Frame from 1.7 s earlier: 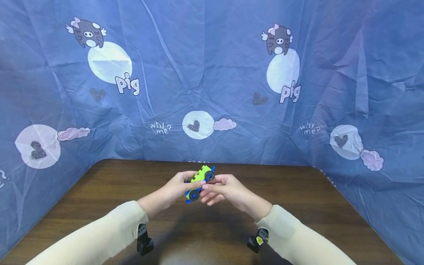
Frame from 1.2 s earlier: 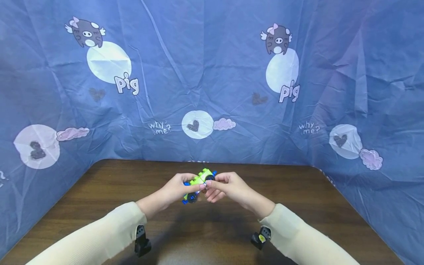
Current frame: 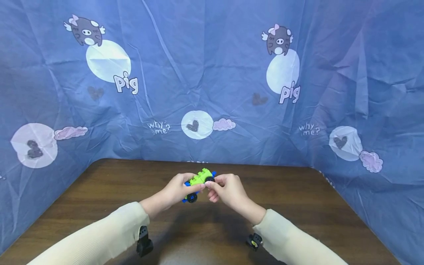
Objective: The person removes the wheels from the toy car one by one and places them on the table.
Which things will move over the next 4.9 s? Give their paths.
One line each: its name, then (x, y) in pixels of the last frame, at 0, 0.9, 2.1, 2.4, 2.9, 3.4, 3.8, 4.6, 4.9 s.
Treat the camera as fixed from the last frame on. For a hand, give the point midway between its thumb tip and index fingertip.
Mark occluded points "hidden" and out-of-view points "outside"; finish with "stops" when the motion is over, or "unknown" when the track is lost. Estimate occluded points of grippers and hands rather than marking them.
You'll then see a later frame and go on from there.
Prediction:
black toy wheel: (209, 180) (209, 179) (226, 166) (232, 165) (239, 170) (243, 182) stops
black toy wheel: (192, 197) (192, 195) (190, 201) (190, 200) (194, 197) (198, 200) stops
right hand: (204, 184) (207, 179) (224, 162) (229, 162) (236, 168) (241, 179) (241, 180) (241, 178) (243, 176)

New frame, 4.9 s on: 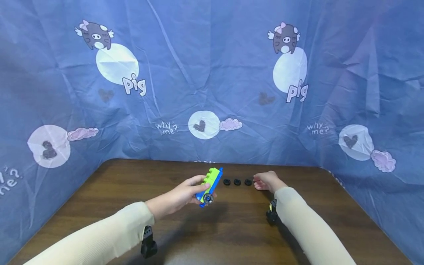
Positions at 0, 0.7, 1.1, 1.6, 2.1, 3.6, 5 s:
green and blue toy car: (209, 185) (209, 177) (212, 173) (214, 173) (214, 176) (217, 177) (213, 176)
black toy wheel: (207, 198) (209, 191) (209, 186) (212, 185) (212, 188) (214, 190) (228, 177)
right hand: (249, 176) (246, 174) (239, 172) (219, 185) (209, 192) (212, 192) (228, 175)

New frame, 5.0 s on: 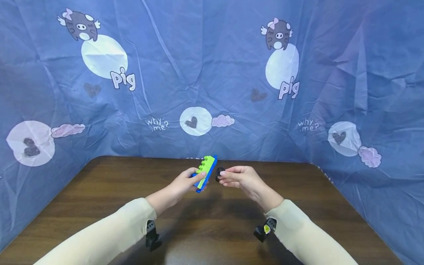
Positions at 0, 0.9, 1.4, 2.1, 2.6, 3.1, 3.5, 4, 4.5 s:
green and blue toy car: (205, 173) (207, 180) (209, 182) (211, 187) (212, 189) (212, 190) (213, 191) (211, 187) (211, 188)
black toy wheel: (220, 174) (242, 166) (247, 170) (251, 179) stops
left hand: (203, 172) (203, 178) (204, 180) (206, 184) stops
right hand: (220, 172) (240, 164) (245, 167) (250, 176) (252, 176) (252, 177) (251, 173) (241, 173) (231, 175)

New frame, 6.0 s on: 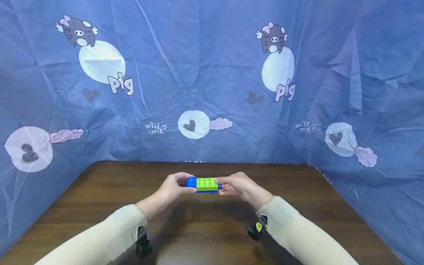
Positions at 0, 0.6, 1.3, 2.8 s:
green and blue toy car: (203, 185) (197, 181) (192, 179) (187, 185)
left hand: (195, 181) (188, 177) (182, 177) (177, 184)
right hand: (215, 180) (209, 176) (204, 176) (199, 180)

